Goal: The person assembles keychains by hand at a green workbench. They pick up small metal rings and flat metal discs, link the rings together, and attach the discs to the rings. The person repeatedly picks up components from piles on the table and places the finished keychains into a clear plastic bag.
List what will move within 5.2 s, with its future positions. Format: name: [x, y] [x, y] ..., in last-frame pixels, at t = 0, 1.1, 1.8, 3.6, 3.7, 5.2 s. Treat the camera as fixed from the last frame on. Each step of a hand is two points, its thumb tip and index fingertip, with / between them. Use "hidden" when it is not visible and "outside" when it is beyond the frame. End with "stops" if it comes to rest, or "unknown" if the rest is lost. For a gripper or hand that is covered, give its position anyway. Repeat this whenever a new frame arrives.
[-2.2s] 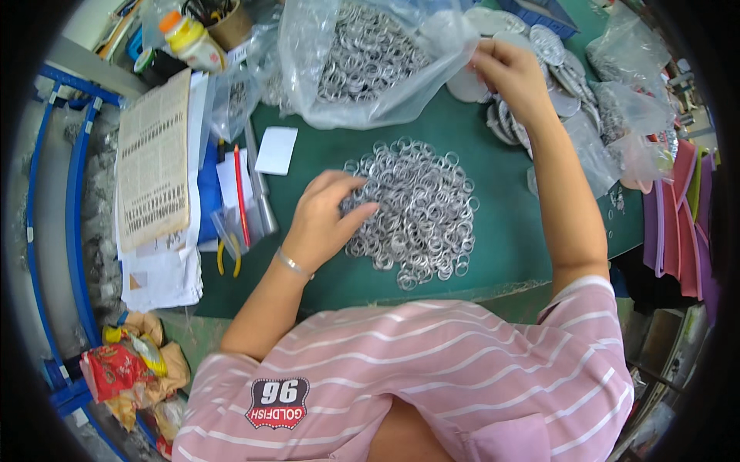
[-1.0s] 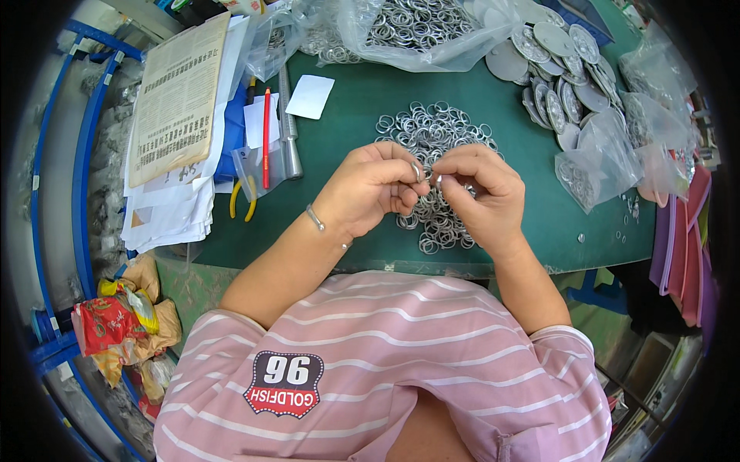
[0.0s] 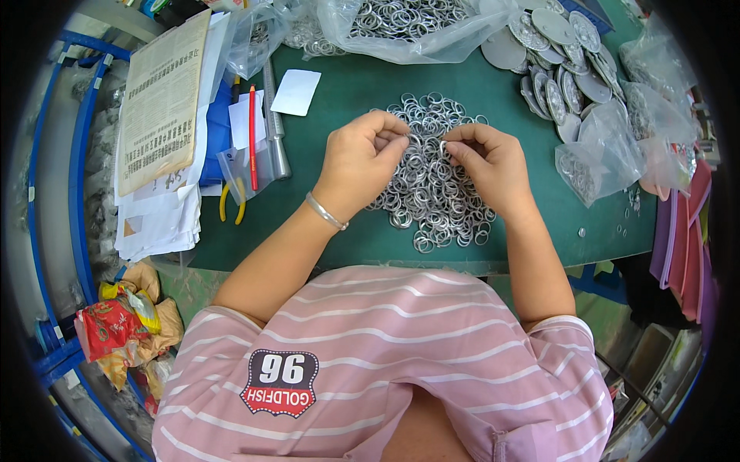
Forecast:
small metal ring: [444, 148] [455, 27] hidden hidden hidden hidden
left hand: [406, 141]/[405, 131] [430, 24]/[441, 10] [400, 157]/[399, 147] [395, 149]/[396, 137] [399, 152]/[400, 138] [416, 143]/[417, 136]
right hand: [449, 148]/[445, 140] [466, 36]/[463, 21] [438, 155]/[442, 140] [446, 56]/[442, 46] [441, 91]/[439, 84] [460, 138]/[453, 130]

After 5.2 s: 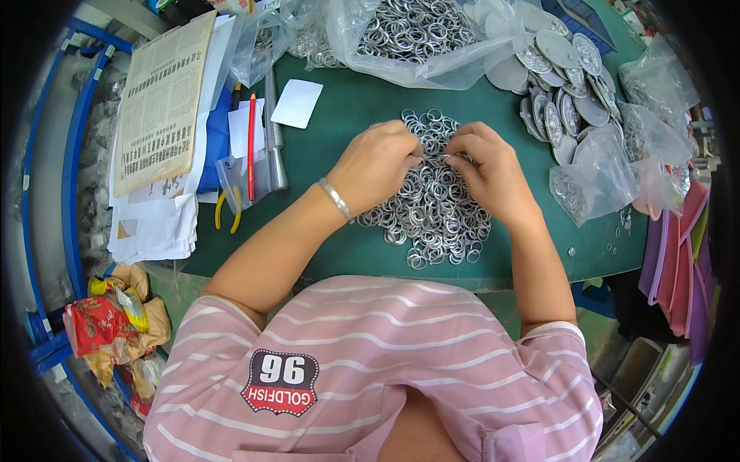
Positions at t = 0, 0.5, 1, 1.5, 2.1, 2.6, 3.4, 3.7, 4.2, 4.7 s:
small metal ring: [446, 158] [455, 180] hidden hidden hidden hidden hidden hidden hidden hidden
small metal ring: hidden hidden hidden hidden [457, 180] [485, 90] hidden hidden hidden hidden
small metal ring: hidden hidden hidden hidden hidden hidden [460, 155] [463, 176] [434, 183] hidden
left hand: [414, 160]/[415, 153] [430, 176]/[433, 166] [388, 145]/[391, 138] [429, 145]/[426, 139] [420, 164]/[426, 159] [392, 136]/[398, 136] [412, 171]/[414, 163] [414, 161]/[414, 156] [407, 162]/[413, 155] [374, 136]/[372, 127]
right hand: [458, 158]/[451, 149] [457, 178]/[446, 175] [507, 54]/[502, 37] [466, 161]/[466, 155] [456, 176]/[455, 165] [489, 76]/[489, 51] [467, 155]/[463, 152] [458, 169]/[450, 161] [437, 165]/[431, 150] [415, 153]/[409, 143]

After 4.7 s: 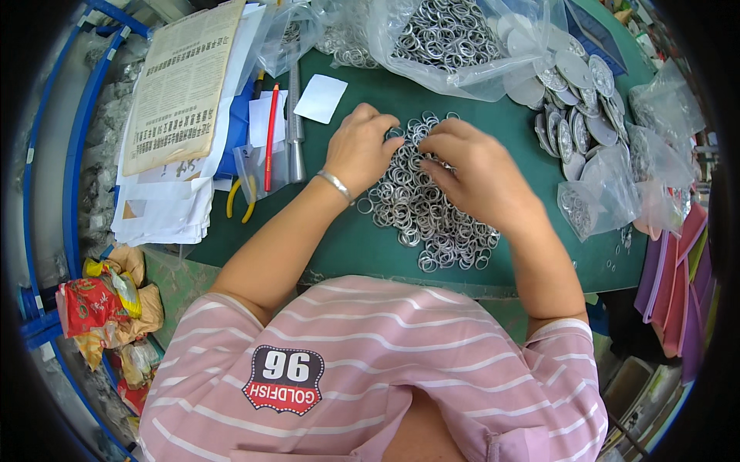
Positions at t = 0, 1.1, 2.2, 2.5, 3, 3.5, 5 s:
small metal ring: hidden hidden hidden hidden [438, 150] [477, 150] hidden
left hand: [394, 138]/[392, 129] [423, 168]/[429, 175] [431, 140]/[422, 132] [413, 147]/[412, 141] [424, 137]/[427, 138] [397, 129]/[402, 125] [428, 170]/[435, 171]
right hand: [437, 158]/[433, 147] [444, 181]/[441, 162] [468, 123]/[460, 114] [460, 120]/[455, 108] [437, 158]/[436, 147] [481, 142]/[473, 128] [461, 177]/[454, 165]

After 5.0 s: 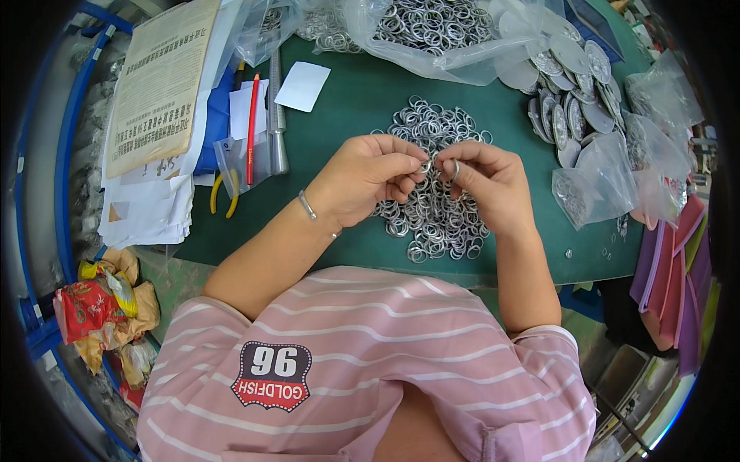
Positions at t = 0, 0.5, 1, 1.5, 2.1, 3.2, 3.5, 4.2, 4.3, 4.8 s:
small metal ring: [452, 169] [428, 183] hidden hidden hidden hidden hidden hidden hidden hidden
left hand: [414, 157]/[422, 157] [415, 166]/[419, 164] [393, 144]/[392, 138] [410, 154]/[410, 146] [417, 168]/[424, 169] [419, 170]/[417, 158] [416, 174]/[409, 164] [389, 149]/[386, 143] [377, 136]/[375, 130] [391, 142]/[392, 130]
right hand: [450, 164]/[441, 152] [428, 183]/[431, 165] [538, 26]/[534, 1] [445, 163]/[449, 155] [440, 165]/[435, 154] [443, 162]/[442, 153] [440, 161]/[438, 150] [468, 95]/[469, 84] [513, 19]/outside [422, 150]/[422, 144]

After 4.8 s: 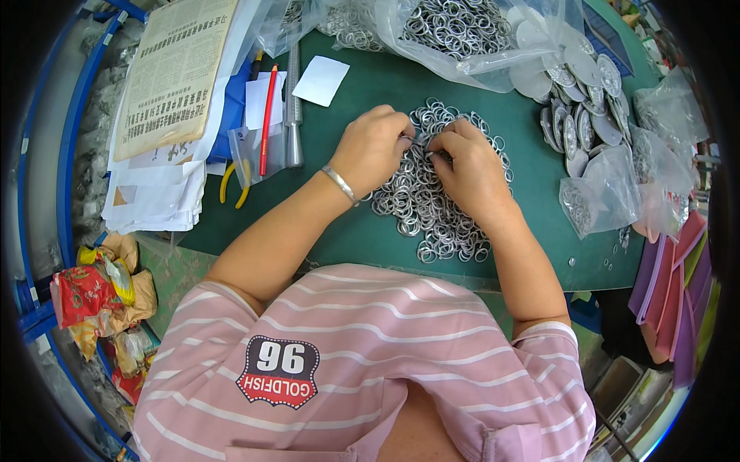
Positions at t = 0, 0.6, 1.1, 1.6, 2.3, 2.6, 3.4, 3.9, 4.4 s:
left hand: [405, 142]/[407, 130] [423, 163]/[426, 160] [388, 128]/[392, 119] [400, 140]/[400, 128] [398, 136]/[398, 130] [411, 144]/[414, 142] [402, 149]/[403, 140] [398, 133]/[403, 123] [428, 144]/[431, 143]
right hand: [436, 152]/[437, 146] [443, 169]/[438, 150] [524, 56]/[520, 38] [442, 151]/[431, 144] [442, 159]/[436, 153] [431, 154]/[430, 141] [421, 155]/[425, 148] [442, 151]/[437, 135] [455, 157]/[454, 139]

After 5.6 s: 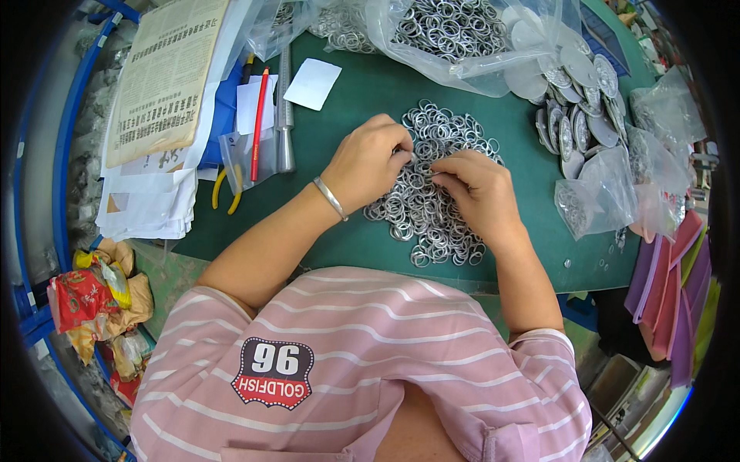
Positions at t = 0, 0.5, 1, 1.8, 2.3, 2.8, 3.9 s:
pile of metal rings: [435, 186] [435, 186] [435, 186] [435, 186] [435, 186] [442, 182] [445, 167]
left hand: [404, 152]/[405, 145] [410, 152]/[414, 159] [380, 130]/[381, 120] [396, 147]/[401, 149] [390, 138]/[397, 141] [414, 271]/[442, 200] [432, 234]/[432, 229]
right hand: [444, 178]/[440, 167] [424, 177]/[430, 157] [524, 16]/outside [424, 157]/[432, 133] [451, 110]/[455, 102] [464, 260]/[478, 234] [467, 237]/[466, 227]

